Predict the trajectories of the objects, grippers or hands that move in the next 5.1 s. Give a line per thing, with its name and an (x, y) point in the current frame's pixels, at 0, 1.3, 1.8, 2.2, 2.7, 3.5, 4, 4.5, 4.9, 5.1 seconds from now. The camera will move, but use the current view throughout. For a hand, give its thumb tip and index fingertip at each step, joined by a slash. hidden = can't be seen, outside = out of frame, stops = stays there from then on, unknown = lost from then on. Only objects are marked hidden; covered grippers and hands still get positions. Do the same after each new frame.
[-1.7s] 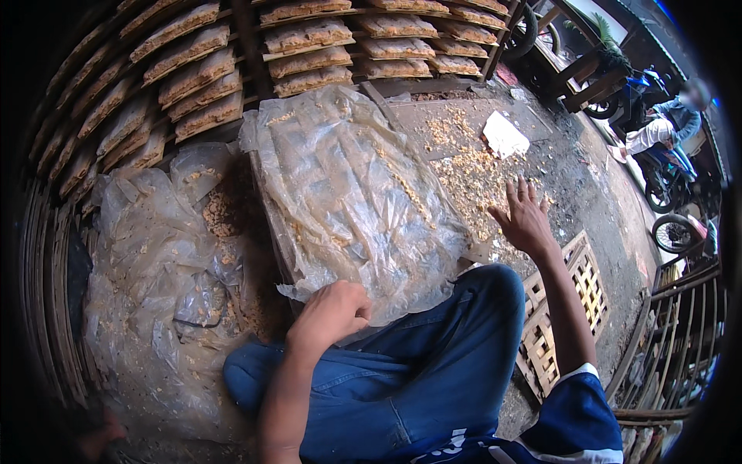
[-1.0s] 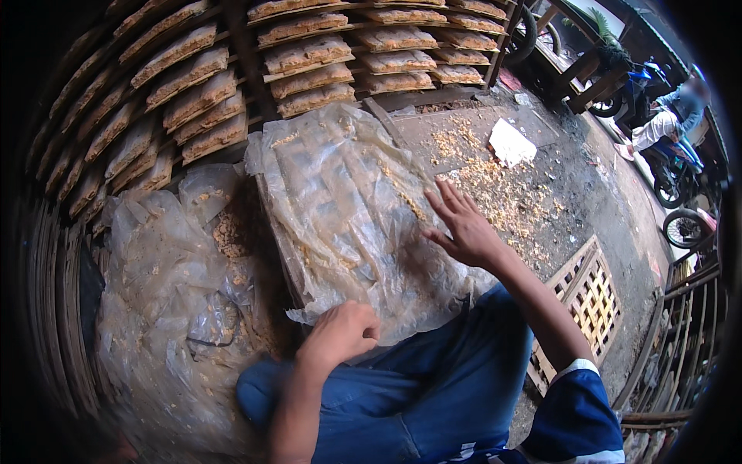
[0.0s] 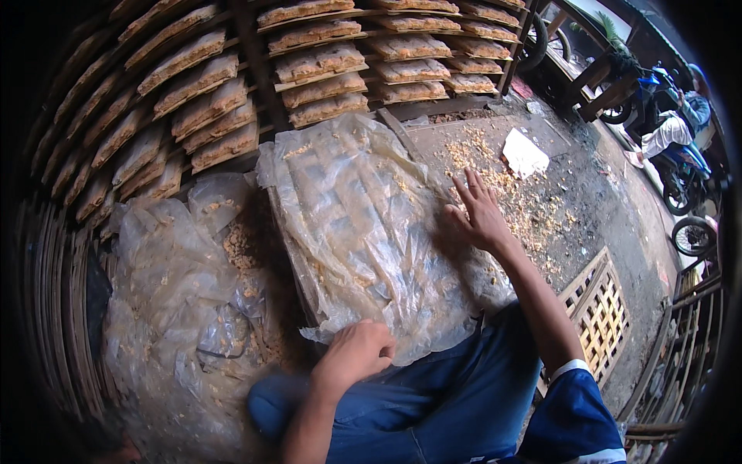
translucent plastic sheet: (376, 235) (366, 233) (382, 235) (376, 236) (373, 234) (362, 236) (376, 238) (375, 248) (372, 251) (368, 248)
left hand: (385, 357)/(384, 353) (383, 358)/(383, 355) (383, 354)/(383, 350) (387, 352)/(386, 348) (389, 353)/(389, 348) (395, 366)/(394, 362) (399, 376)/(398, 368) (331, 297)/(306, 310) (333, 300)/(317, 310) (329, 299)/(319, 308)
right hand: (446, 208)/(456, 177) (420, 251)/(413, 212) (521, 259)/(531, 222) (536, 235)/(547, 210) (521, 221)/(528, 197) (418, 183)/(423, 150) (465, 225)/(474, 225) (464, 234)/(470, 232) stops

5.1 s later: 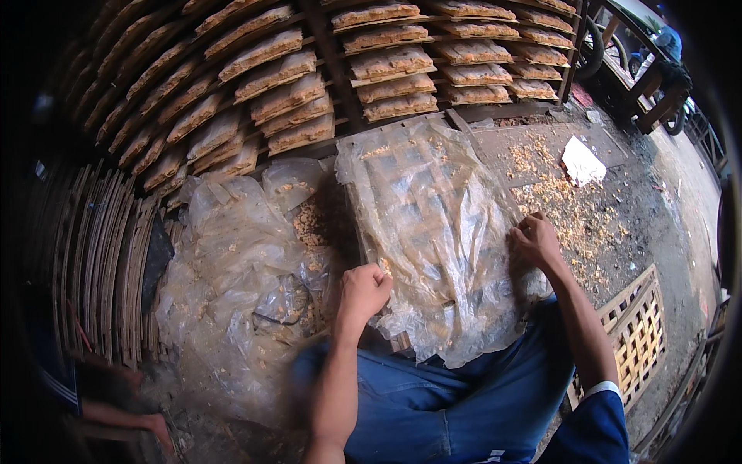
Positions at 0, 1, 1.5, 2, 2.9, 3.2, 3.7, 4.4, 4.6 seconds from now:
translucent plastic sheet: (431, 234) (434, 241) (447, 240) (437, 247) (431, 242) (429, 240) (431, 238) (426, 240) (413, 251)
left hand: (390, 277)/(380, 284) (377, 291)/(358, 255) (371, 268)/(371, 269) (369, 273)/(376, 276) (355, 266)/(354, 269) (306, 257)/(317, 266) (307, 246)/(317, 252) (334, 239)/(339, 240) (318, 249)/(322, 251)

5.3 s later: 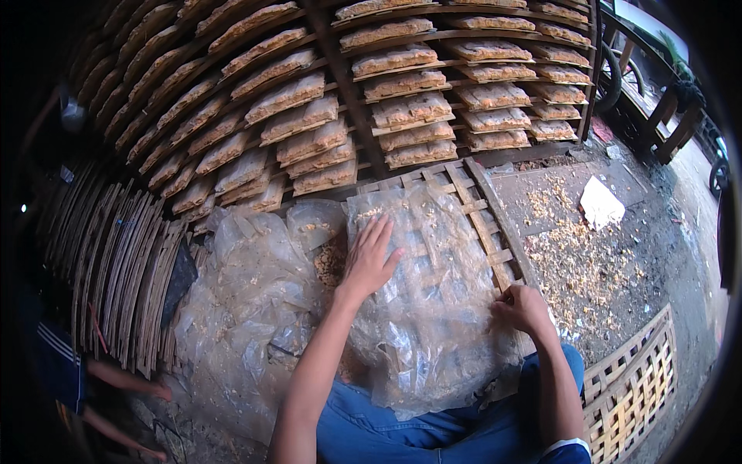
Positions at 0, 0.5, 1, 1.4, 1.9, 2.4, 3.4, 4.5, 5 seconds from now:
translucent plastic sheet: (423, 296) (418, 294) (420, 293) (433, 296) (431, 297) (427, 296) (446, 287) (439, 282) (459, 280)
left hand: (401, 250)/(387, 221) (315, 241)/(305, 241) (315, 234)/(304, 233) (455, 262)/(449, 232) (431, 261)/(436, 233) (388, 237)/(381, 207) (359, 270)/(351, 258) (370, 262)/(357, 248) (376, 268)/(359, 245)
right hand: (495, 308)/(504, 304) (494, 311)/(502, 309) (490, 313)/(498, 309) (493, 313)/(503, 310) (493, 315)/(500, 312) (492, 314)/(498, 313) (525, 270)/(529, 265) (475, 206)/(472, 200) (513, 223)/(515, 209)

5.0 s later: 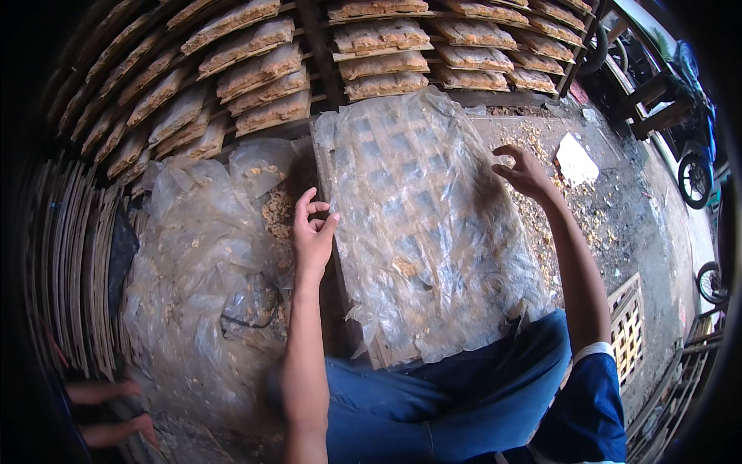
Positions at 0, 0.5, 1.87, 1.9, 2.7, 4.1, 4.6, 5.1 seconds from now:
woven bamboo lattice tray: (623, 331) (623, 331) (710, 304) (709, 292) (547, 181) (425, 217) (426, 224) (422, 223)
left hand: (337, 216)/(315, 189) (314, 229)/(304, 225) (311, 228)/(301, 217) (309, 228)/(300, 217) (312, 274)/(360, 240) (340, 243)/(344, 258) (352, 250)/(339, 269) (353, 257)/(332, 277)
right hand: (494, 170)/(495, 155) (563, 342)/(583, 328) unknown

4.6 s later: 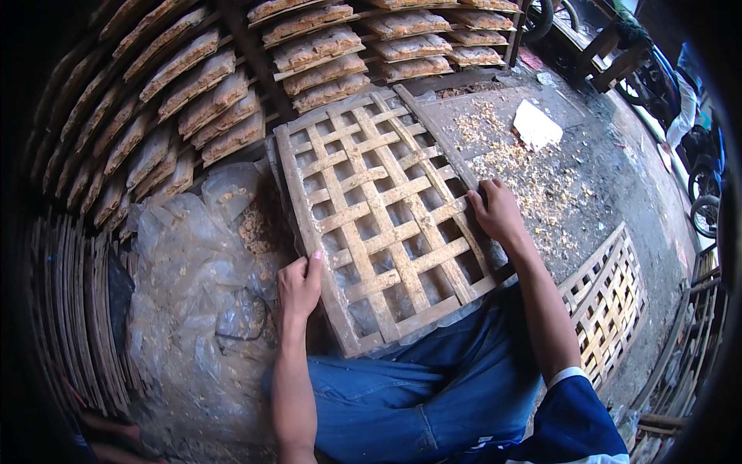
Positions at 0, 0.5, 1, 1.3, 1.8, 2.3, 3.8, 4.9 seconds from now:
left hand: (318, 251)/(312, 271) (322, 257)/(308, 281) (297, 233)/(294, 231) (313, 234)/(301, 222) (311, 233)/(300, 224) (311, 232)/(301, 224) (310, 231)/(300, 222) (303, 231)/(294, 221)
right hand: (471, 192)/(481, 193) (464, 196)/(476, 188) (389, 228)/(380, 200) (335, 243)/(322, 219) (333, 241)/(323, 226) (330, 242)/(325, 230) (494, 146)/(489, 148) (532, 191)/(530, 186)

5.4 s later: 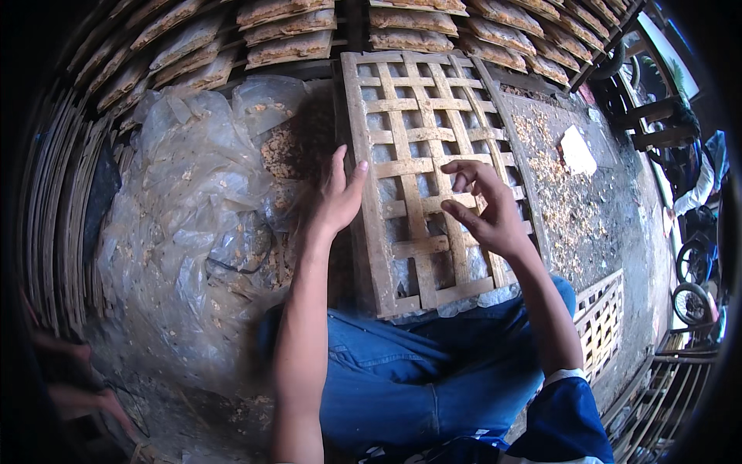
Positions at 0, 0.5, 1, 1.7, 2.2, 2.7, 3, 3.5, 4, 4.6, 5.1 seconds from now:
left hand: (364, 163)/(342, 148) (364, 163)/(342, 150) (361, 164)/(340, 150) (331, 152)/(319, 139) (104, 225)/(102, 149) unknown
right hand: (455, 201)/(462, 182) (388, 214)/(398, 200) (383, 215)/(392, 203) (557, 159)/(560, 157) (562, 210)/(569, 205) (563, 207)/(573, 205) (561, 203)/(575, 194) (556, 173)/(565, 158) (381, 116)/(382, 99) (378, 120)/(373, 105) (372, 119)/(374, 112)

